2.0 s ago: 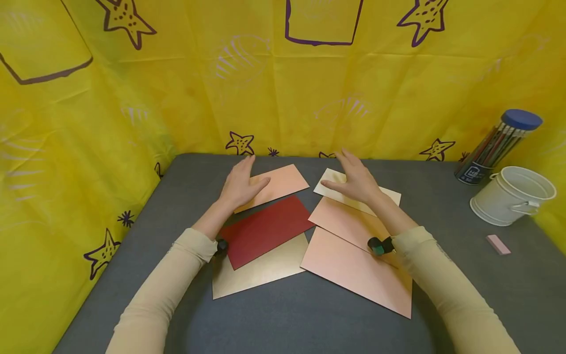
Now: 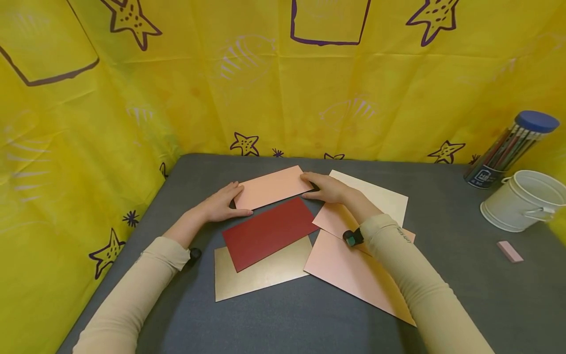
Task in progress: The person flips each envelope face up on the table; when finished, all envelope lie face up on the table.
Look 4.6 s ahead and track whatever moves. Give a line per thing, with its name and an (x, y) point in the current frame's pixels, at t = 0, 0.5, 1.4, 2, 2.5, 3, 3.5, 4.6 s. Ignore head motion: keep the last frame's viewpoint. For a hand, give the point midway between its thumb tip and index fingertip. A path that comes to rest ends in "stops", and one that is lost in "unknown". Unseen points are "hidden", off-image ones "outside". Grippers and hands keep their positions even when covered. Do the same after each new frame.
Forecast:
peach-pink envelope: (272, 187) (272, 186) (268, 177) (264, 172) (263, 171) (261, 167) (262, 171) (261, 171)
left hand: (243, 199) (244, 199) (227, 177) (223, 172) (224, 182) (219, 176) stops
right hand: (298, 186) (300, 188) (297, 173) (296, 174) stops

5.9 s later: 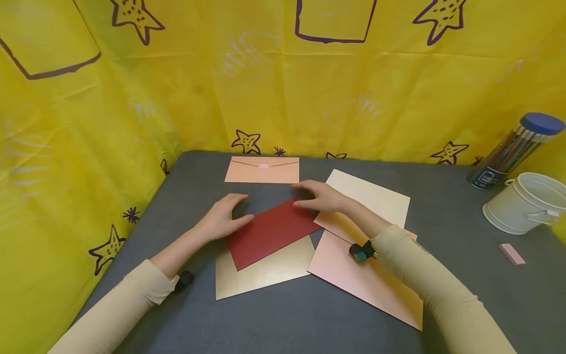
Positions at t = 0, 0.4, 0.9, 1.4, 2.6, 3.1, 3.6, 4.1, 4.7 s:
dark red envelope: (272, 231) (270, 232) (270, 232) (270, 232) (270, 231) (270, 229) (267, 226) (264, 217) (264, 211)
left hand: (245, 207) (245, 241) (243, 246) (243, 249) (243, 251) (240, 250) (233, 251) (224, 232) (217, 214)
right hand: (291, 196) (296, 220) (295, 221) (296, 222) (295, 225) (296, 223) (296, 221) (294, 213) (297, 207)

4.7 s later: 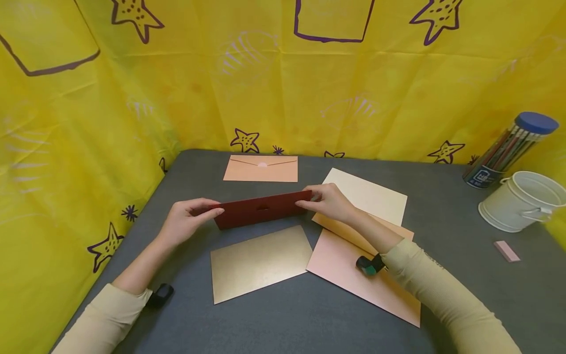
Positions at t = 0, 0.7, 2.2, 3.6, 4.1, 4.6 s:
dark red envelope: (263, 209) (256, 201) stops
left hand: (216, 212) (210, 207) (212, 201) (212, 203) (218, 210) (234, 257)
right hand: (295, 204) (293, 208) (292, 209) (293, 209) (293, 212) (286, 234)

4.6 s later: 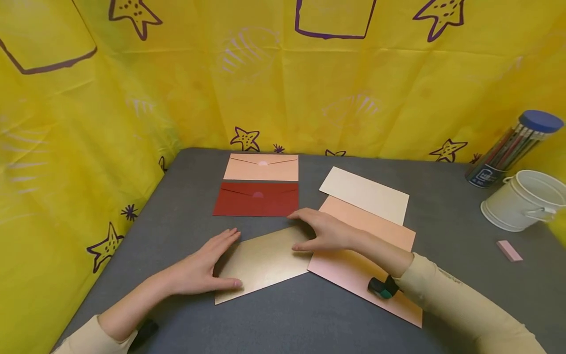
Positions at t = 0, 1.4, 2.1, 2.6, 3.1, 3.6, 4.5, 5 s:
gold envelope: (262, 263) (262, 263) (262, 263) (262, 263) (262, 263) (262, 263) (257, 259) (253, 249)
left hand: (235, 257) (231, 275) stops
right hand: (287, 234) (289, 257) (293, 258) (293, 256) (292, 254) (293, 252) (290, 257) (286, 256)

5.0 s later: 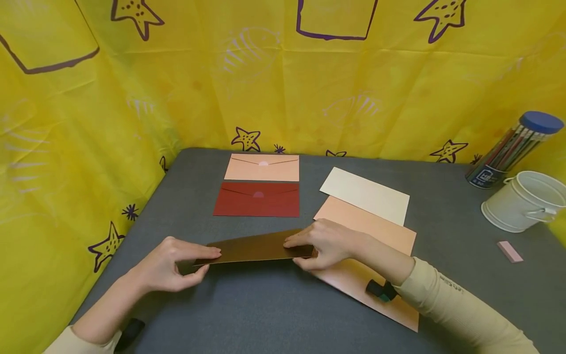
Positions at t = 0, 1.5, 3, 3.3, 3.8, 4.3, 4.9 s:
left hand: (208, 265) (203, 223) (204, 230) (206, 230) (240, 222) (292, 212) (327, 193)
right hand: (287, 256) (291, 235) (293, 239) (294, 240) (308, 228) (348, 212) (382, 207)

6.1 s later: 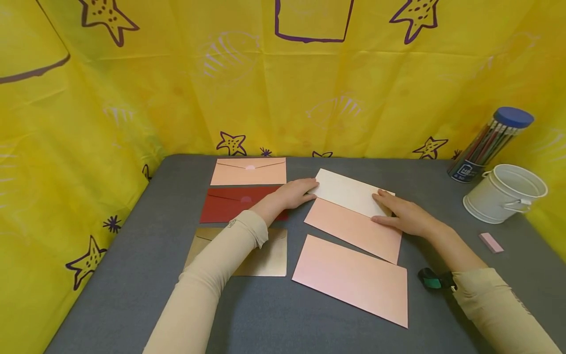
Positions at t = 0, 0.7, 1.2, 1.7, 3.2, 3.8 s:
cream-white envelope: (352, 194) (351, 194) (352, 194) (351, 190) (338, 171) (328, 172)
right hand: (372, 207) (372, 211) (376, 211) (379, 204) (369, 187) (361, 177)

